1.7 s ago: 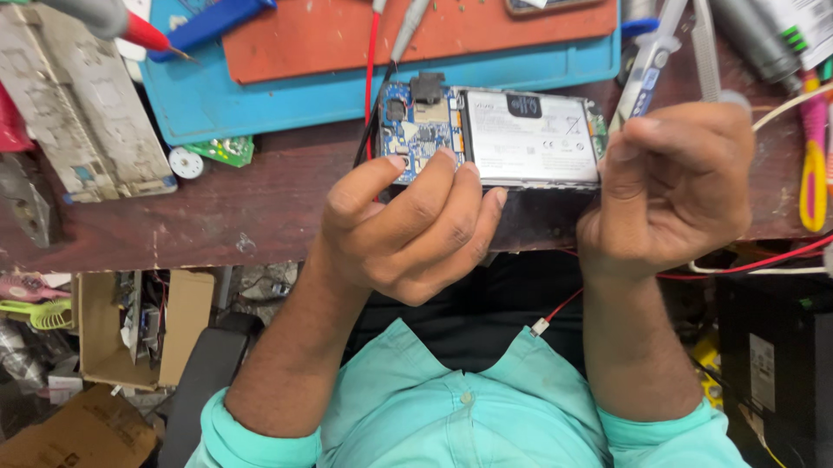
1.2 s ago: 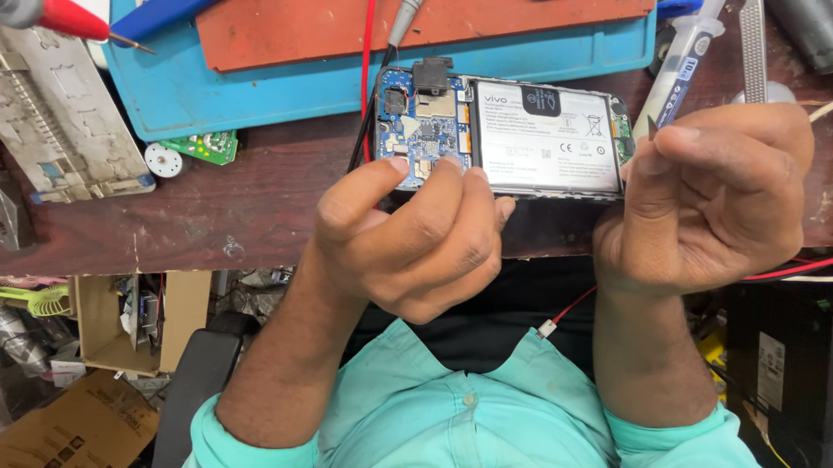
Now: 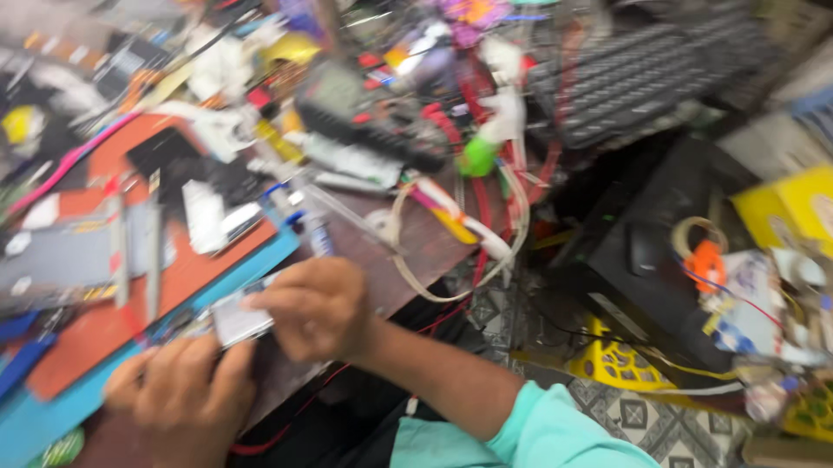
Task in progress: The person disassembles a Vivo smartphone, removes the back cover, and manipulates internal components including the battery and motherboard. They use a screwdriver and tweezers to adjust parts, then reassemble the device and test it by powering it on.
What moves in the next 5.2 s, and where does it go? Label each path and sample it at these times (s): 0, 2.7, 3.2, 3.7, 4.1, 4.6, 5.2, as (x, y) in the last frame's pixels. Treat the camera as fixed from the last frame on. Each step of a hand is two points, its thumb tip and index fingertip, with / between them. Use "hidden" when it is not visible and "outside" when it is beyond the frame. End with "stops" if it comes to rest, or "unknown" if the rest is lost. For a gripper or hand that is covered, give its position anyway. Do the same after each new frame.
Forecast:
opened Vivo smartphone: (228, 324) (271, 288) (268, 291) (272, 285) (270, 286) stops
left hand: (237, 347)/(246, 336) (272, 313)/(274, 301) (261, 317)/(272, 301) (265, 310)/(275, 294) (260, 309)/(271, 294) (252, 315)/(267, 296) (251, 317)/(268, 300)

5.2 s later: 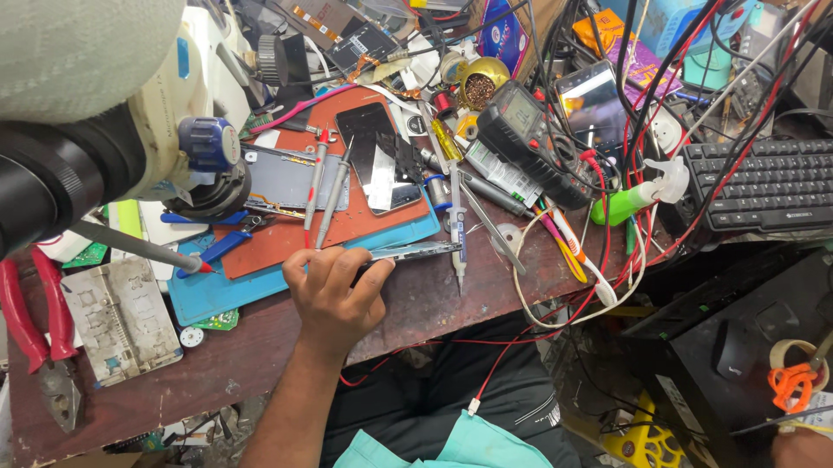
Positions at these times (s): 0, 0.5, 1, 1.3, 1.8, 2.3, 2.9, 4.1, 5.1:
green spray bottle with white trigger: (639, 198) (639, 198) (639, 198) (639, 198) (639, 198) (639, 198) (639, 198) (617, 250) (555, 250)
white cotton swab: hidden hidden hidden (646, 70) (629, 72) (640, 77) (643, 79) (619, 238) hidden
right hand: (779, 367)/(778, 378) (781, 351)/(781, 362) (820, 224)/(820, 248) (641, 63)/(642, 70) (603, 80)/(632, 76) (599, 102)/(629, 82) (603, 89)/(625, 77) (588, 228)/(617, 235) (598, 249)/(614, 260)

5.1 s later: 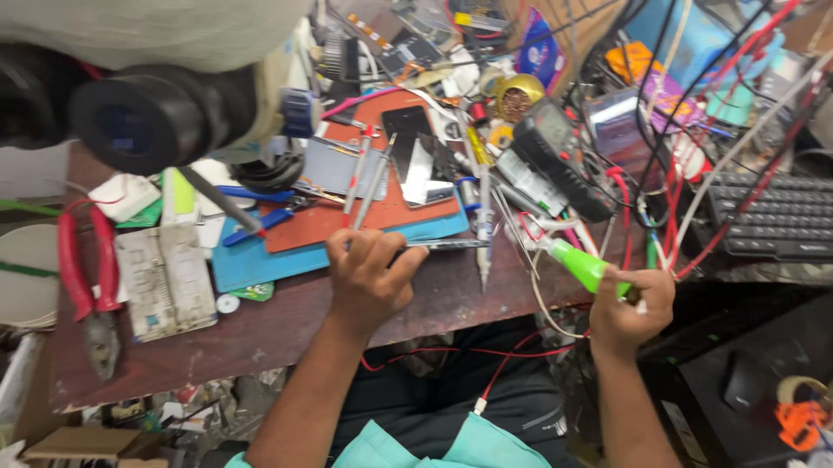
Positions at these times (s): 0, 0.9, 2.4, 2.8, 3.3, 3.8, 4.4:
green spray bottle with white trigger: (573, 260) (535, 233) (467, 279) (465, 280) (465, 278) (492, 292) (602, 252)
left hand: (404, 258)/(420, 250) (407, 267)/(419, 257) (429, 275)/(430, 264) (429, 275)/(431, 265) (428, 273)/(431, 264) (421, 273)/(427, 263) (396, 266)/(412, 257)
right hand: (614, 266)/(628, 278) (526, 247)/(543, 211) (441, 288)/(447, 273) (442, 284)/(450, 280) (444, 284)/(454, 280) (474, 281)/(477, 272) (622, 264)/(636, 225)

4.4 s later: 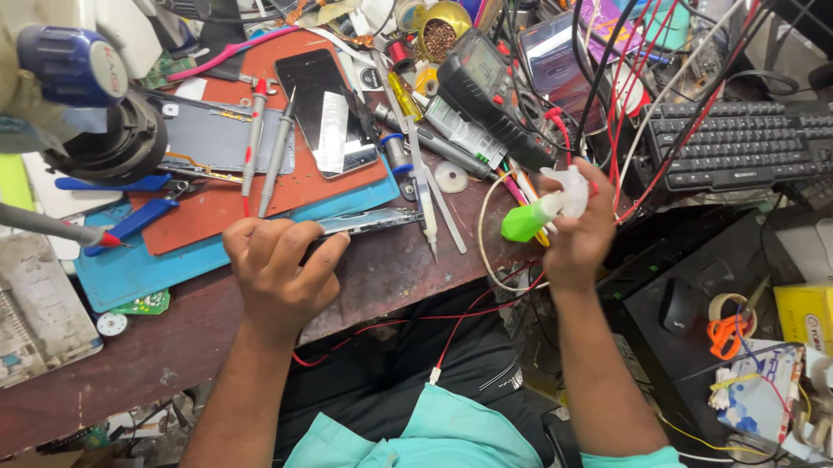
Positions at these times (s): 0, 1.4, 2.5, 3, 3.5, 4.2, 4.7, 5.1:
opened Vivo smartphone: (338, 225) (331, 225) (356, 231) (346, 233) stops
green spray bottle with white trigger: (545, 209) (525, 195) stops
white cotton swab: hidden (619, 219) (434, 262) (405, 229) (389, 237) (375, 241) stops
left hand: (326, 248)/(342, 236) (318, 238)/(336, 237) (345, 252)/(354, 248) (362, 256)/(367, 245) (361, 259)/(366, 247) (355, 262)/(361, 248) (354, 260)/(360, 248) (352, 258)/(355, 254)
right hand: (567, 216)/(579, 171) (619, 219)/(629, 215) (442, 265)/(438, 251) (410, 228)/(411, 221) (403, 236)/(397, 225) (408, 252)/(384, 234) (410, 251)/(385, 234) (410, 238)/(386, 229)

